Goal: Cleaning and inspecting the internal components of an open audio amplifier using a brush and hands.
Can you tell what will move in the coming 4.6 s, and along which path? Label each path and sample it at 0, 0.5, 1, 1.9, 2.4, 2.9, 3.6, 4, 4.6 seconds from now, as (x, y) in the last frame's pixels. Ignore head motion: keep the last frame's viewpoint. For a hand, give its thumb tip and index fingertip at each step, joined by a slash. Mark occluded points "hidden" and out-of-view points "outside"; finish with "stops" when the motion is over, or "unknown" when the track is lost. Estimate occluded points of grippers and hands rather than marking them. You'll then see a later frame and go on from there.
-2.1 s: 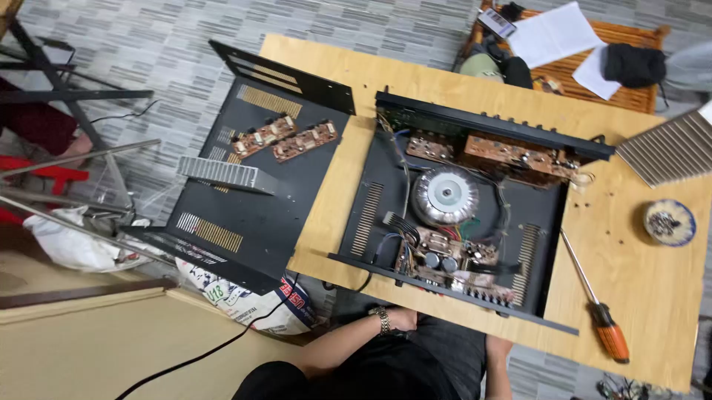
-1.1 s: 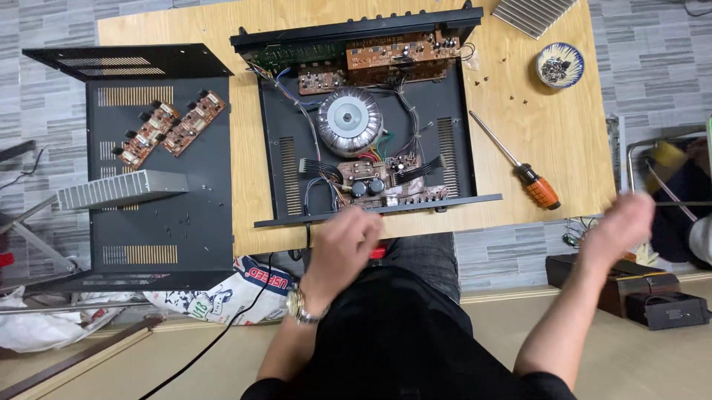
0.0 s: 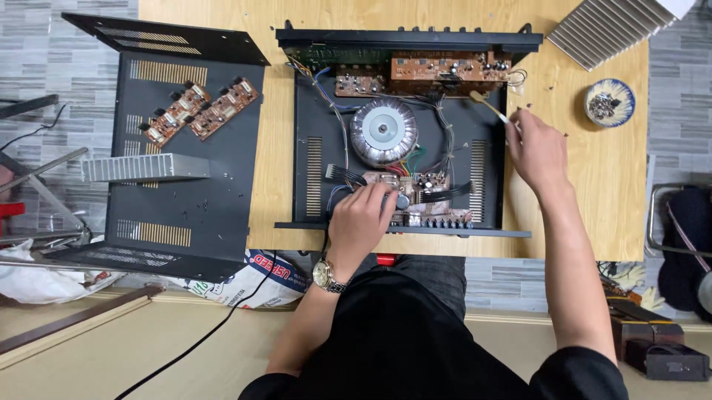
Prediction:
white-handled brush with yellow bristles: (496, 111) (505, 97) (510, 87) (499, 126) (494, 121) (479, 115) (494, 103) (488, 107) (499, 98)
open black amplifier chassis: (403, 139) (392, 147) (384, 151) (397, 164) (389, 154) (389, 154) (394, 158) (379, 154) (374, 151)
left hand: (397, 195)/(389, 194) (391, 195)/(383, 198) (388, 197)/(378, 199) (383, 193)/(375, 196) (387, 186)/(382, 186) (394, 198)/(382, 196) (391, 194)/(379, 196) stops
right hand: (511, 126)/(516, 122) (510, 105)/(518, 113) (513, 89)/(520, 94) (510, 143)/(509, 133) (507, 139)/(506, 127) (491, 130)/(489, 122) (503, 114)/(506, 111) (504, 121)/(504, 119) (506, 109)/(509, 107)

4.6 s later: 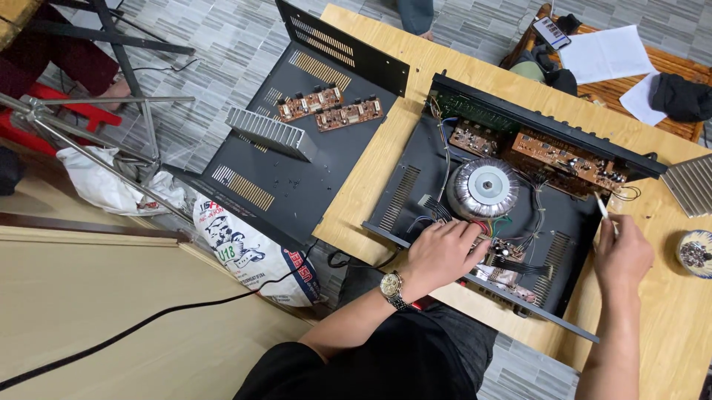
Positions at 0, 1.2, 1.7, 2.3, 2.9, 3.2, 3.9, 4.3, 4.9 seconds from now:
white-handled brush with yellow bristles: (602, 207) (581, 198) (570, 189) (574, 193) (590, 223) (659, 279) (486, 169) (483, 146) (499, 144)
open black amplifier chassis: (504, 200) (516, 200) (516, 202) (516, 203) (515, 203) (513, 205) (528, 203) (518, 204) (520, 201)
left hand: (489, 242)/(476, 237) (492, 244)/(483, 236) (493, 244)/(482, 237) (499, 242)/(482, 243) (497, 243)/(481, 242) (496, 249)/(486, 248) (469, 185)/(467, 184) (477, 145)/(468, 147) (496, 142)/(486, 150)
right hand: (607, 219)/(609, 219) (584, 216)/(589, 212) (575, 204)/(578, 200) (581, 208)/(582, 208) (602, 243)/(602, 244) (656, 308)/(656, 300) (509, 274)/(517, 263) (533, 271)/(535, 267) (532, 270)/(536, 268)

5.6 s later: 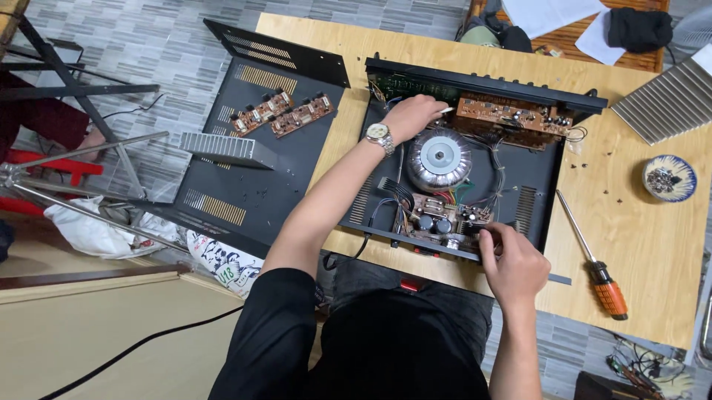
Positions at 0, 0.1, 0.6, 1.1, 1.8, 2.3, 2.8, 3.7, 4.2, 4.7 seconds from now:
white-handled brush with yellow bristles: (446, 110) (446, 109) (438, 117) (447, 118) (438, 122) (424, 122) (448, 127) (533, 241) (555, 166) (541, 153)
left hand: (442, 115)/(443, 115) (443, 114)/(441, 116) (431, 121)/(426, 121) (443, 119)/(448, 120) (429, 124)/(426, 128) (421, 124)/(419, 126) (432, 126)/(430, 128) (489, 248)/(489, 239) (444, 216)/(438, 208) (447, 214)/(438, 205)
right hand: (483, 231)/(486, 228) (484, 230)/(487, 227) (484, 229)/(487, 227) (485, 229)/(487, 227) (488, 231)/(490, 230) (488, 233)/(490, 231) (490, 233)/(493, 231) (494, 235)/(476, 225) (564, 183)/(567, 191) (548, 166)/(550, 163)

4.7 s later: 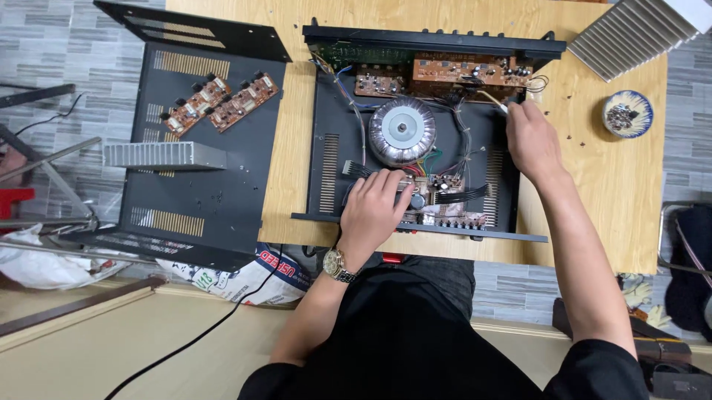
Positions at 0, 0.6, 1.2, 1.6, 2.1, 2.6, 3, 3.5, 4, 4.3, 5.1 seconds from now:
white-handled brush with yellow bristles: (500, 104) (499, 114) (513, 114) (514, 104) (561, 167) (486, 177) (488, 177) (598, 193) (543, 199) (555, 177) (555, 177)
cable with white connector: hidden hidden hidden hidden hidden hidden hidden hidden (458, 108) (454, 105) (464, 93)
left hand: (413, 187)/(404, 179) (409, 187)/(398, 183) (406, 188)/(396, 185) (405, 189)/(395, 188) (407, 189)/(398, 182) (407, 190)/(400, 183) (407, 189)/(400, 183) (414, 190)/(409, 180) (460, 84)/(459, 88) (458, 83)/(454, 87) (460, 84)/(443, 75)
right hand: (508, 117)/(509, 113) (516, 125)/(521, 128) (528, 128)/(533, 141) (525, 110)/(530, 121) (573, 191)/(562, 195) (497, 197)/(495, 197) (494, 195)/(494, 195) (568, 211)/(554, 215) (538, 215)/(540, 223) (581, 176)/(582, 168) (461, 86)/(461, 89)

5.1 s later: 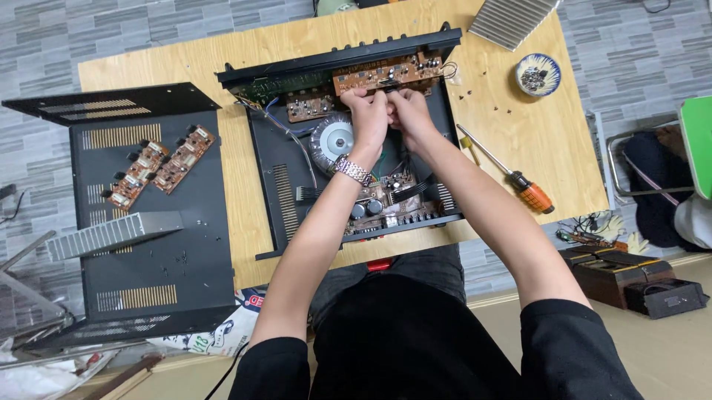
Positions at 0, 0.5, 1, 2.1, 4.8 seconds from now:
left hand: (381, 97)/(364, 93) (378, 99)/(361, 92) (383, 92)/(367, 87) (380, 100)/(369, 88) (407, 97)/(383, 84)
right hand: (385, 98)/(386, 99) (385, 101)/(397, 104) (389, 96)/(394, 99) (389, 97)/(409, 102) unknown

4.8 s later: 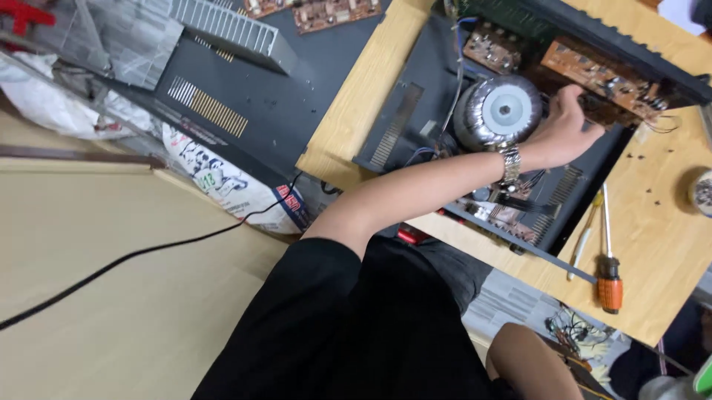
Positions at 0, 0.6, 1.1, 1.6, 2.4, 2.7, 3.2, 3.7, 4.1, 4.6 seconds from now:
white-handled brush with yellow bristles: (586, 231) (586, 231) (586, 231) (587, 227) (612, 150) (627, 148) (617, 141) (626, 142) (629, 145) (618, 142)
cable with white connector: (586, 122) (580, 102) (579, 96) (585, 115) (585, 108) (588, 111) (590, 110) stops
left hand: (601, 126)/(582, 93) (595, 115)/(574, 84) (588, 103)/(579, 113) (589, 109)/(582, 114) (596, 88)/(575, 92) (601, 89)/(578, 92) (602, 89)/(587, 92) (605, 83)/(591, 95) stops

